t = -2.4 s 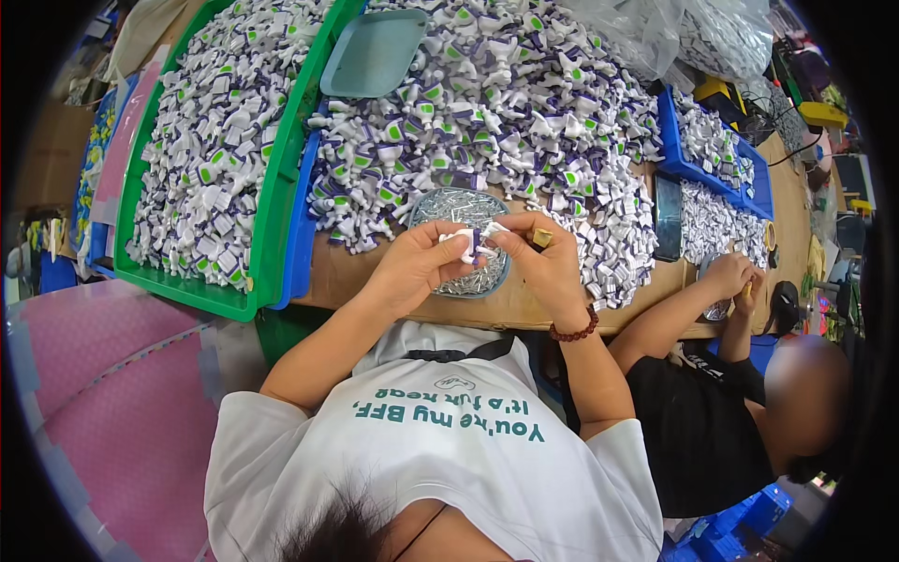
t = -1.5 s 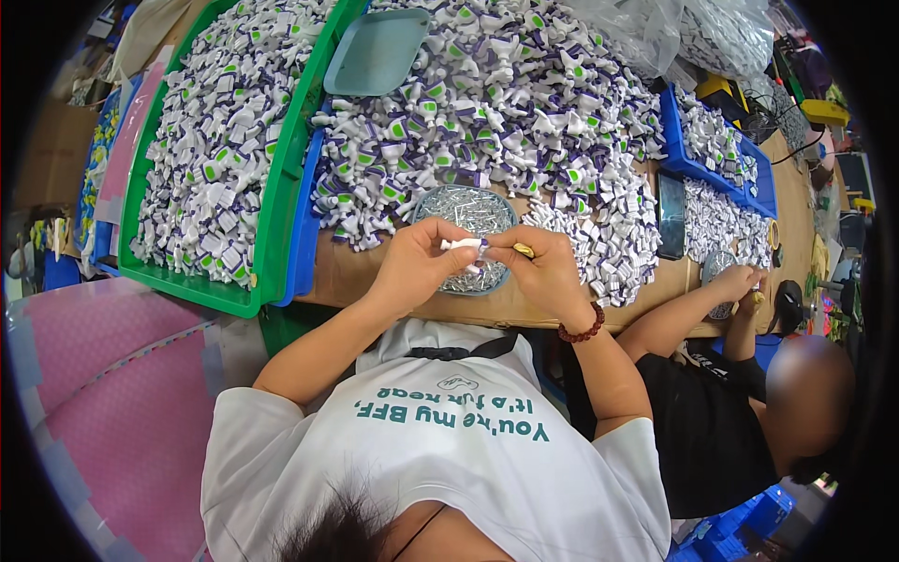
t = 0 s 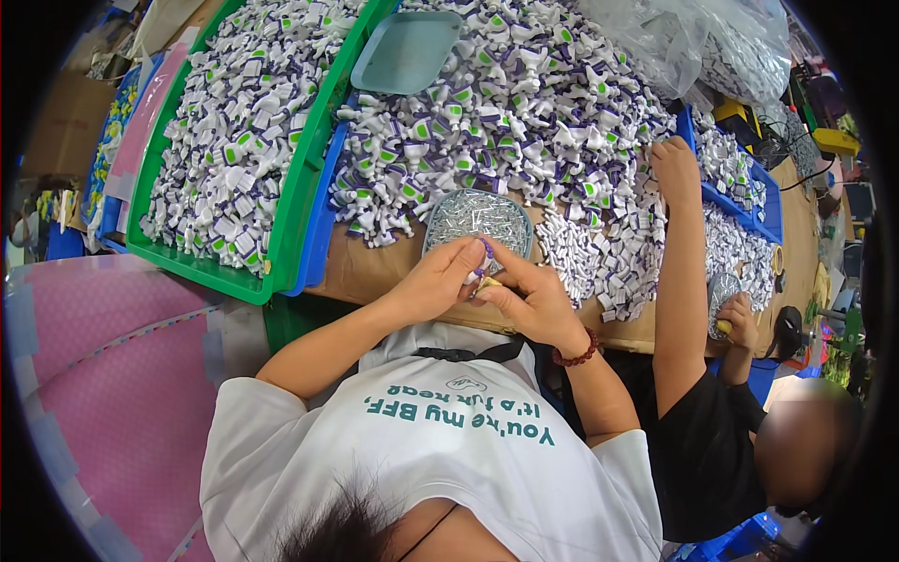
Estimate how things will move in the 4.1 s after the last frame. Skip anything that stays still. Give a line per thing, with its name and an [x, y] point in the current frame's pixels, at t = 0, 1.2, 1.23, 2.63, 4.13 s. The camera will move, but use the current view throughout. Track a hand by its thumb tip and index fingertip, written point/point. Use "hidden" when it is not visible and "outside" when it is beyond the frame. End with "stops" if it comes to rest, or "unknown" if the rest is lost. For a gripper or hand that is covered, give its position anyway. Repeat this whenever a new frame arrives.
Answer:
small yellow-handled tool: [490, 282] [495, 260] [496, 260] [534, 258] [563, 238]
white and purple plastic toy part: hidden hidden hidden [467, 215] [477, 238]
left hand: [478, 246]/[486, 273] [351, 148]/[364, 134] [362, 153]/[373, 139] [462, 223]/[471, 212] [477, 244]/[481, 235]
right hand: [483, 296]/[485, 240] [498, 266]/[497, 250] [499, 267]/[498, 252] [500, 256]/[496, 247] [565, 240]/[562, 233]

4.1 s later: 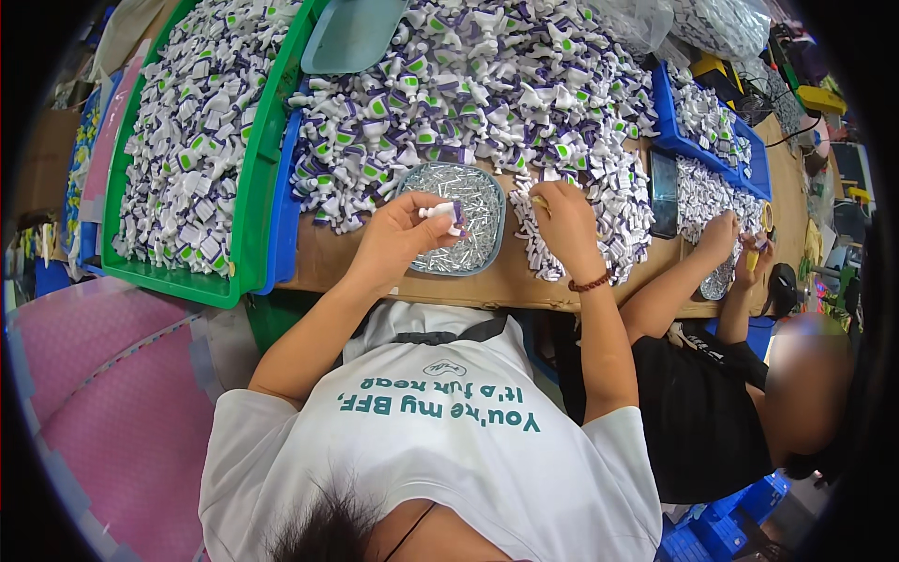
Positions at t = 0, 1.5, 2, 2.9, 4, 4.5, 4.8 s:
small yellow-handled tool: [538, 204] [497, 248] [489, 258] [579, 195] [532, 220] [516, 233] [508, 231]
white and purple plastic toy part: [444, 212] [459, 231] [460, 226] [453, 226] [458, 224] [452, 227] [451, 231]
left hand: [444, 218]/[448, 209] [461, 249]/[469, 236] [452, 224]/[458, 214] [452, 224]/[458, 217] [448, 219]/[456, 216] [456, 232]/[457, 221] [460, 243]/[454, 228]
right hand: [541, 205]/[536, 198] [496, 244]/[481, 228] [493, 244]/[481, 230] [576, 205]/[586, 198] [490, 220]/[487, 208] [481, 235]/[479, 225] [478, 231]/[477, 225]

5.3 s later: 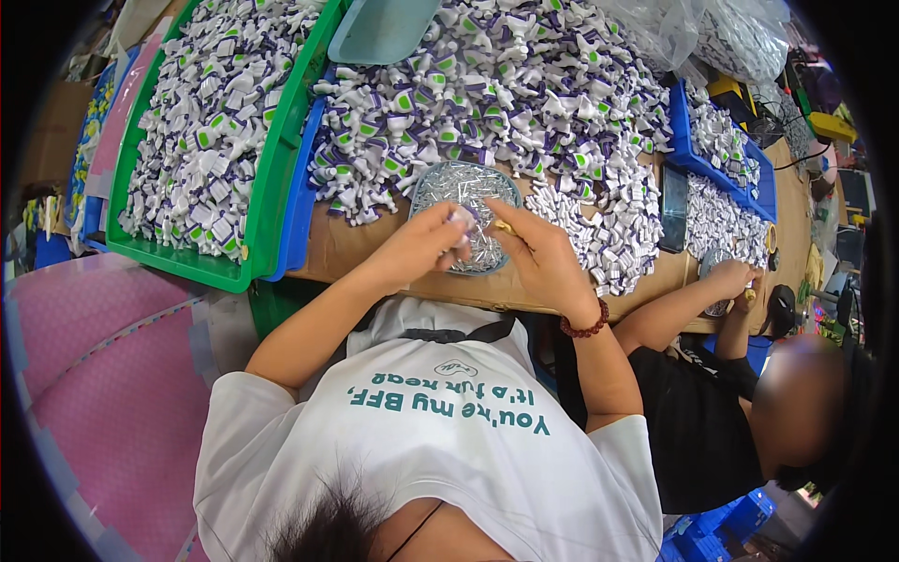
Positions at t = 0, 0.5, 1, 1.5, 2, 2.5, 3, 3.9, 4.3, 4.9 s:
small yellow-handled tool: [501, 226] [476, 259] [464, 253] [490, 223] [482, 234] [481, 232] [480, 230] [514, 226] [513, 229] [567, 217]
white and purple plastic toy part: [461, 225] [466, 245] [456, 246] hidden hidden hidden hidden hidden hidden hidden
white and purple plastic toy part: hidden hidden hidden hidden hidden hidden [432, 191] [460, 213] stops
left hand: [464, 223]/[473, 235] [467, 220]/[476, 248] [449, 226]/[459, 261] [262, 131]/[298, 101] [410, 155]/[412, 137] [409, 129]/[405, 113] [425, 178]/[441, 177] [462, 218]/[464, 203] stops
right hand: [495, 237]/[491, 199] [469, 274]/[468, 217] [459, 264]/[455, 227] [486, 236]/[482, 219] [488, 239]/[487, 231] [484, 235]/[484, 229] [485, 235]/[486, 226] [486, 233]/[487, 225] [484, 230]/[488, 224] [568, 222]/[575, 219]

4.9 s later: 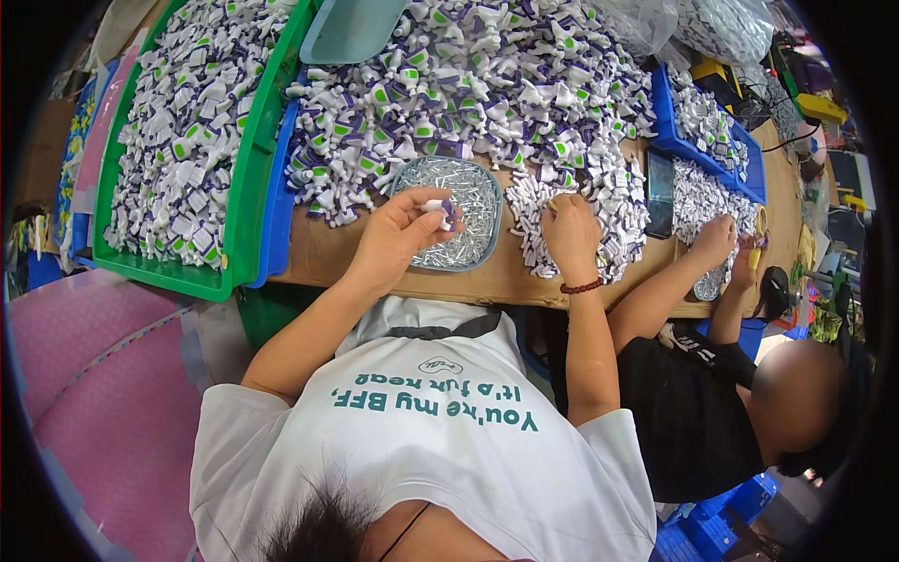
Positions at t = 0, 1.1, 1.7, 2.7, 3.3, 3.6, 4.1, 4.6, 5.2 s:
small yellow-handled tool: [549, 207] [510, 220] [518, 235] [497, 258] [478, 261] [567, 207] [596, 204] [526, 222] [522, 227]
white and purple plastic toy part: [441, 212] [453, 225] [457, 228] [456, 228] [451, 227] [449, 221] stops
small white plastic joint piece: hidden hidden hidden hidden hidden hidden [563, 197] [481, 199] [466, 214]
left hand: [438, 213]/[444, 198] [445, 221]/[456, 219] [444, 222]/[457, 231] [456, 244]/[461, 235] [451, 233]/[459, 222] [453, 229]/[456, 210] [452, 224]/[458, 210] [440, 215]/[449, 206] [441, 216]/[448, 206]
right hand: [551, 211]/[558, 208] [480, 229]/[476, 220] [480, 239]/[477, 228] [495, 242]/[479, 225] [485, 246]/[474, 231] [568, 213]/[558, 204] [565, 199]/[564, 192] [485, 210]/[481, 188] [479, 224]/[478, 212]

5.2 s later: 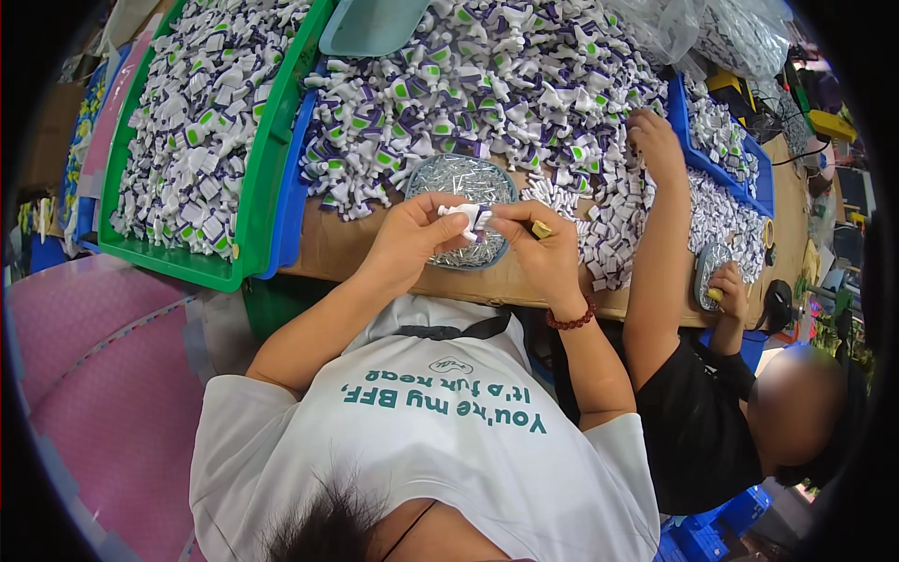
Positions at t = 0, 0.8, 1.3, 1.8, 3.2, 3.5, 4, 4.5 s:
small yellow-handled tool: [539, 230] [516, 227] [481, 252] [465, 258] [483, 213] [481, 215] [494, 209] [509, 209]
white and purple plastic toy part: [465, 218] [461, 226] [460, 223] [454, 248] hidden hidden hidden hidden
white and purple plastic toy part: hidden hidden hidden hidden hidden hidden [420, 81] [451, 199]
left hand: [458, 216]/[465, 206] [465, 236]/[469, 225] [457, 196]/[474, 223] [451, 226]/[463, 252] [382, 144]/[385, 131] [433, 113]/[441, 95] [427, 89]/[425, 79] [451, 203]/[455, 193]
right hand: [497, 226]/[496, 214] [488, 224]/[485, 209] [477, 265]/[476, 209] [463, 269]/[458, 221] [489, 223]/[491, 215] [484, 225]/[487, 216] [485, 214]/[489, 209] [480, 224]/[479, 208]

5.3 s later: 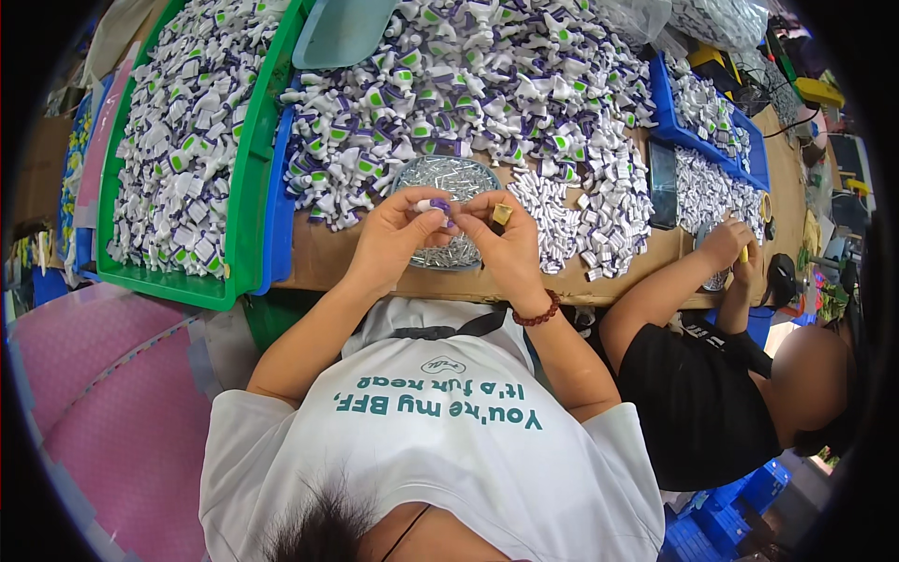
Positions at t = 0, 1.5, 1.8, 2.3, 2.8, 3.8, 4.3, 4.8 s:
small yellow-handled tool: [500, 215] [508, 209] [507, 212] [498, 236] [502, 244] [490, 262] [484, 263] [475, 261]
white and purple plastic toy part: [434, 208] [449, 217] [451, 218] [448, 226] stops
left hand: [436, 214]/[443, 196] [438, 214]/[445, 210] [437, 213]/[444, 216] [433, 219]/[444, 225] [432, 219]/[443, 226] [449, 247]/[453, 233] [452, 246]/[454, 227] [449, 239]/[454, 224]
right hand: [466, 217]/[470, 212] [474, 218]/[473, 212] [476, 222]/[474, 214] [487, 234]/[474, 226] [484, 244]/[472, 231] [481, 246]/[469, 228] [476, 251]/[470, 231] [474, 251]/[468, 239]

